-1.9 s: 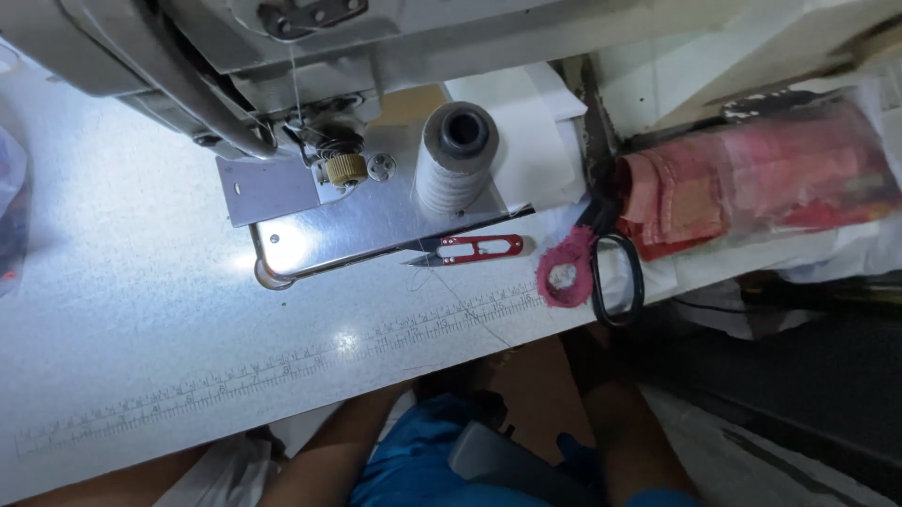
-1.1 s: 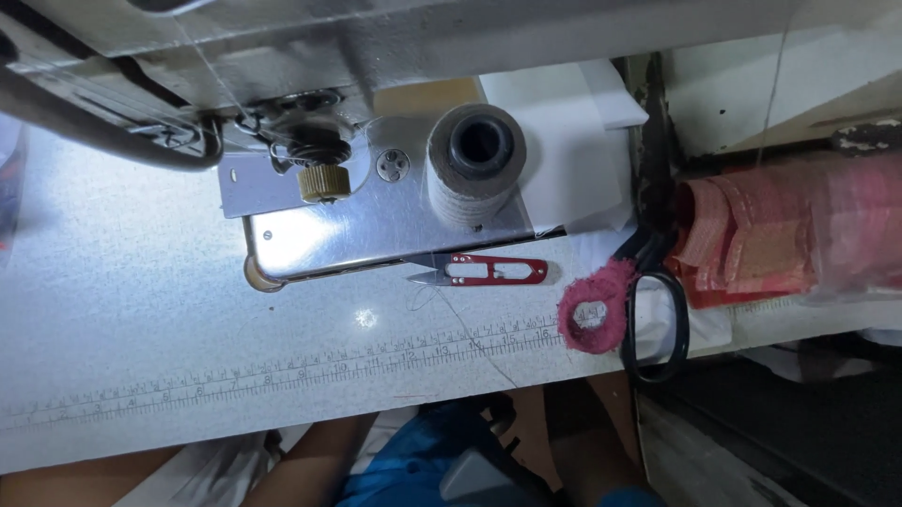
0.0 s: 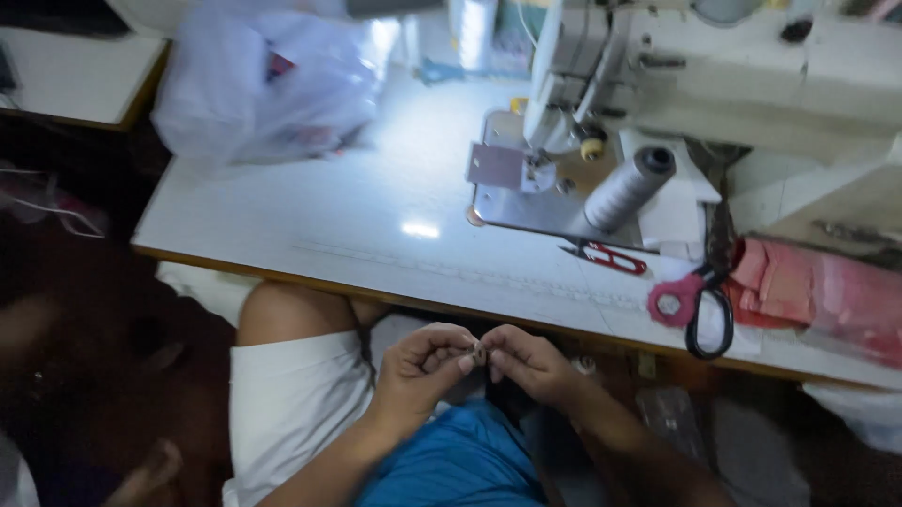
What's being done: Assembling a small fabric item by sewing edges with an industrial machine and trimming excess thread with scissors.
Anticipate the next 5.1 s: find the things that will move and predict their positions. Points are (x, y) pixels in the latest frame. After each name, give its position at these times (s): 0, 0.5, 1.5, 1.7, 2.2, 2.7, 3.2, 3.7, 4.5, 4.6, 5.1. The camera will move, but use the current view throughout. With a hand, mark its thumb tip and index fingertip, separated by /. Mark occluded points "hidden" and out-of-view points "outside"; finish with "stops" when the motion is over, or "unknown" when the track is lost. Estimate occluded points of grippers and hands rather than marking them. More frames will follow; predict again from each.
small metal bobbin with thread: (478, 351) (357, 404) (371, 435) (364, 420) (354, 381) (385, 380) (386, 375) (365, 362) (388, 368) (368, 362) (392, 367)
left hand: (470, 360)/(470, 345) (348, 427)/(348, 404) (359, 453)/(366, 432) (355, 438)/(355, 418) (361, 409)/(359, 390) (379, 401)/(377, 384) (377, 398)/(376, 378) (373, 387)/(371, 369) (388, 392)/(386, 374) (379, 386)/(375, 369) (390, 387)/(390, 371)
right hand: (494, 355)/(479, 350) (351, 347)/(355, 349) (389, 381)/(392, 378) (384, 408)/(391, 403) (394, 409)/(398, 410) (392, 354)/(396, 355) (401, 369)/(398, 371) (408, 388)/(413, 388) (404, 362)/(419, 366) (413, 386)/(428, 382) (429, 359)/(427, 362)

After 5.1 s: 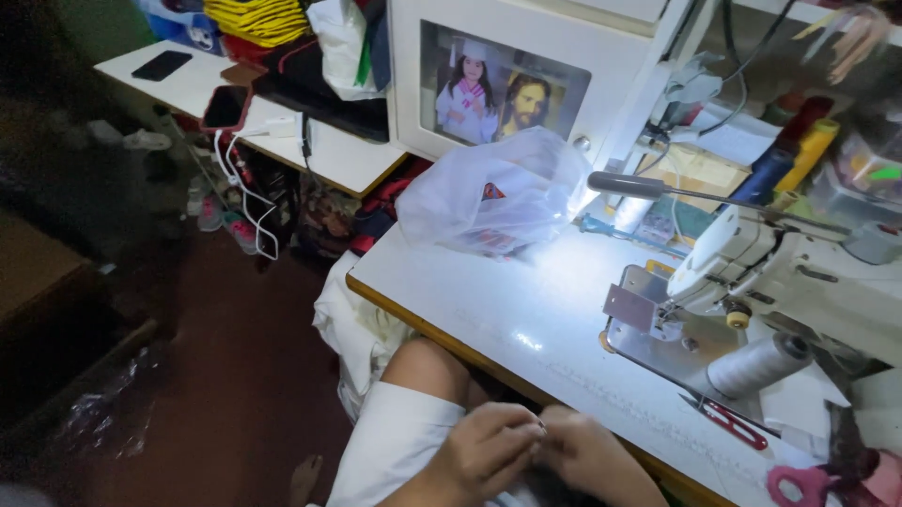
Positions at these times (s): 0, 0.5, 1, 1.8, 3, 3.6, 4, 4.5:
small metal bobbin with thread: (540, 425) (586, 433) (585, 392) (613, 433) (605, 465) (592, 469) (582, 433) (600, 459)
left hand: (534, 442)/(537, 428) (574, 445)/(582, 428) (583, 416)/(587, 399) (601, 452)/(607, 436) (591, 478)/(595, 462) (578, 478)/(581, 462) (580, 461)/(583, 437) (588, 473)/(593, 457)
right hand: (540, 442)/(536, 445) (584, 419)/(578, 425) (585, 436)/(588, 446) (593, 417)/(596, 427) (594, 436)/(594, 445) (594, 439)/(592, 451) (579, 464)/(581, 477) (593, 438)/(591, 446)

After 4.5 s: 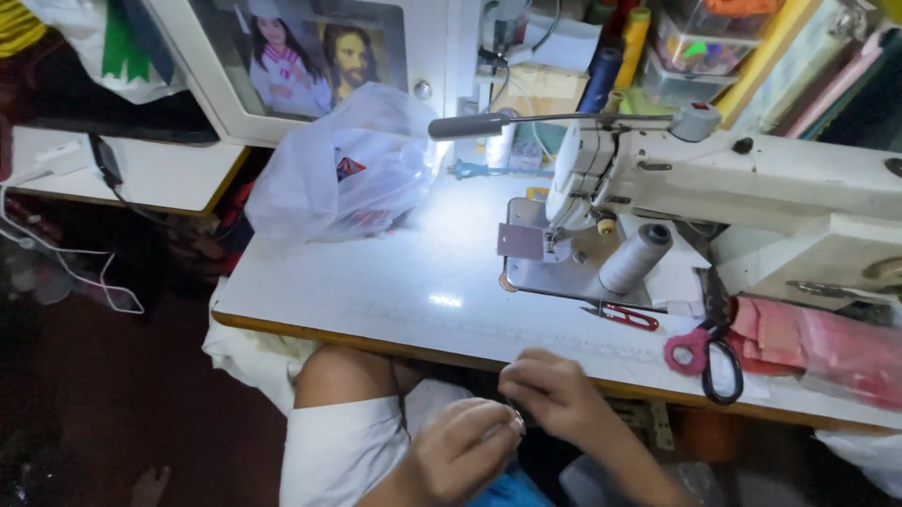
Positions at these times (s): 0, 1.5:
right hand: (510, 396)/(511, 403) (492, 406)/(495, 414)

